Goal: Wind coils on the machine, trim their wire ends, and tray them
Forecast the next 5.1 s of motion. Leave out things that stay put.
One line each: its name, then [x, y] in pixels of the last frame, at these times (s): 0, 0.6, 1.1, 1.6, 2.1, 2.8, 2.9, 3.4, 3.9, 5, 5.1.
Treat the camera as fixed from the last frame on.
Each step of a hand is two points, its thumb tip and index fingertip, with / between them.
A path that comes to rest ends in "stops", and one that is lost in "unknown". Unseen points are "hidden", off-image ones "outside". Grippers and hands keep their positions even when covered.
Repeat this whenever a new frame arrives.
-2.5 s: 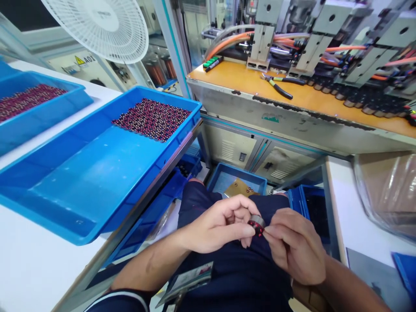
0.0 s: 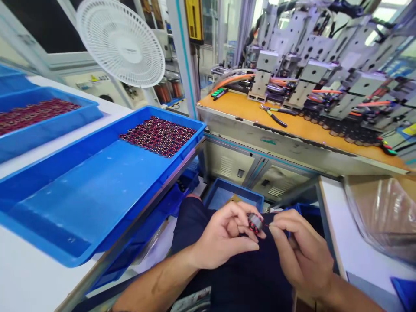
red wire-wound stator coil: [255, 223] [267, 236] [263, 222] [261, 221] [264, 224] [263, 221] [263, 221] [261, 223] [258, 223] [215, 190] [212, 188]
left hand: [258, 250]/[245, 227] [261, 228]/[264, 230] [263, 240]/[254, 226] [260, 236]/[262, 220] [254, 222]/[257, 215] [270, 233]/[270, 213] [267, 231]/[270, 214] [262, 234]/[266, 217] [259, 232]/[270, 224] [216, 200]/[221, 194] [213, 199]/[217, 193]
right hand: [276, 228]/[271, 231] [281, 234]/[278, 238] [280, 227]/[280, 231] [267, 230]/[268, 243] [266, 233]/[256, 227] [265, 225]/[266, 224] [265, 228]/[267, 226] [271, 231]/[272, 235] [296, 229]/[285, 222] [266, 115]/[276, 109] [265, 115]/[276, 114]

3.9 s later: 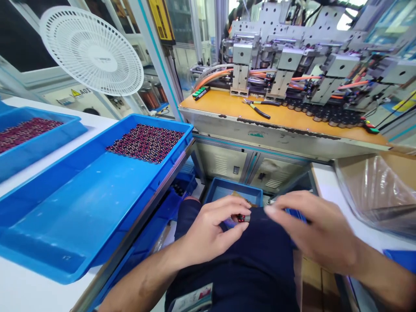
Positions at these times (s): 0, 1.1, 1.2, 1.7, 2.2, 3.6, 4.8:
red wire-wound stator coil: [243, 218] [198, 191] [194, 189] [203, 197] [226, 202] [224, 206] [218, 212]
green and black cutting pliers: [257, 107] [253, 104] [251, 104] [265, 157] [252, 233] [255, 231] [245, 236]
left hand: [245, 226]/[254, 217] [200, 200]/[202, 194] [197, 199]/[199, 193] [207, 206]/[209, 200] [228, 213]/[231, 206] [226, 217]/[226, 209] [218, 222]/[209, 210]
right hand: [278, 218]/[267, 213] [249, 110]/[259, 102] [247, 109]/[259, 107] [266, 168]/[261, 152] [255, 255]/[244, 224] [256, 249]/[243, 225] [255, 258]/[235, 226]

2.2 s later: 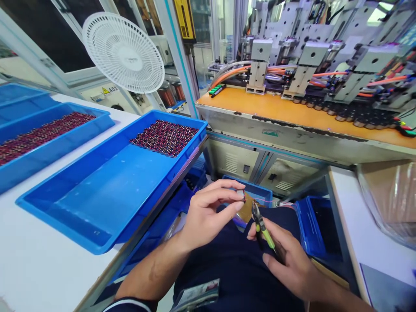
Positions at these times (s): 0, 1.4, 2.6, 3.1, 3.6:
red wire-wound stator coil: [240, 196] [237, 199] [232, 205] [231, 205] [230, 199]
green and black cutting pliers: [263, 230] [266, 228] [254, 230] [253, 231] [262, 220]
left hand: [241, 207]/[245, 200] [238, 210]/[239, 202] [231, 214]/[224, 201] [230, 215]/[223, 200] [229, 209]/[230, 187]
right hand: [265, 252]/[255, 220] [267, 246]/[255, 221] [265, 254]/[248, 220] [261, 254]/[242, 225] [263, 241]/[253, 218]

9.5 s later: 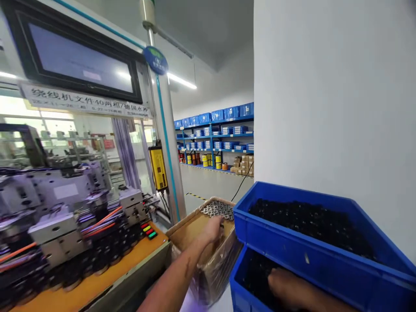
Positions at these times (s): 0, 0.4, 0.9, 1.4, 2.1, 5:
left hand: [229, 225]/[228, 219] outside outside outside outside outside

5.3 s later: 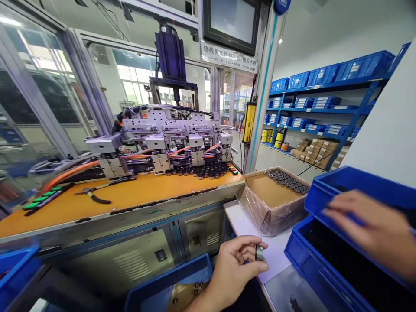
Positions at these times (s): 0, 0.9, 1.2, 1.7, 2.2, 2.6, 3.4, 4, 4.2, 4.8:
silver metal stator core: [259, 252] [280, 269] [280, 270] [280, 272] [286, 267] [286, 272] [289, 271] [215, 191] [193, 180] hidden
black plastic insulator cap: [256, 252] [277, 268] [277, 269] [277, 271] [286, 271] [287, 276] [289, 274] [214, 192] hidden hidden
black plastic insulator cap: hidden [289, 271] [288, 274] [287, 275] [286, 260] [286, 266] [289, 266] [216, 188] hidden hidden
left hand: [272, 274]/[265, 247] [292, 289]/[285, 259] [294, 292]/[284, 262] [292, 295]/[283, 263] [295, 283]/[285, 256] [291, 286]/[287, 264] [284, 275]/[289, 265] [218, 194]/[214, 194] [196, 181]/[193, 182] [243, 179]/[242, 174]

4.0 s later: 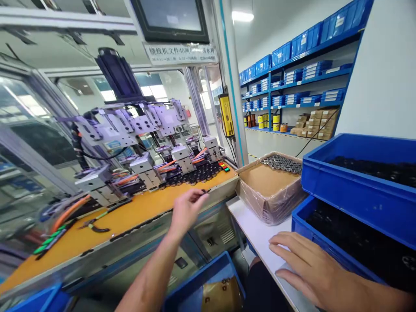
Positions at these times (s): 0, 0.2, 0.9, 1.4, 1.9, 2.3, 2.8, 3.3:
silver metal stator core: [203, 193] [184, 187] hidden hidden hidden hidden hidden hidden
silver metal stator core: hidden hidden hidden hidden [269, 174] [245, 241] [264, 263] [270, 273]
left hand: [207, 196]/[204, 197] [187, 187]/[184, 189] [233, 174]/[232, 169] [276, 169]/[273, 166] [271, 178]/[269, 172] [250, 251]/[247, 237] [271, 280]/[265, 253] [283, 293]/[272, 261]
right hand: [285, 269]/[270, 253] [286, 266]/[268, 253] [324, 237]/[315, 233] [342, 238]/[327, 240] [331, 231]/[328, 241] [301, 218]/[295, 218] [282, 270]/[271, 266] [283, 269]/[272, 265]

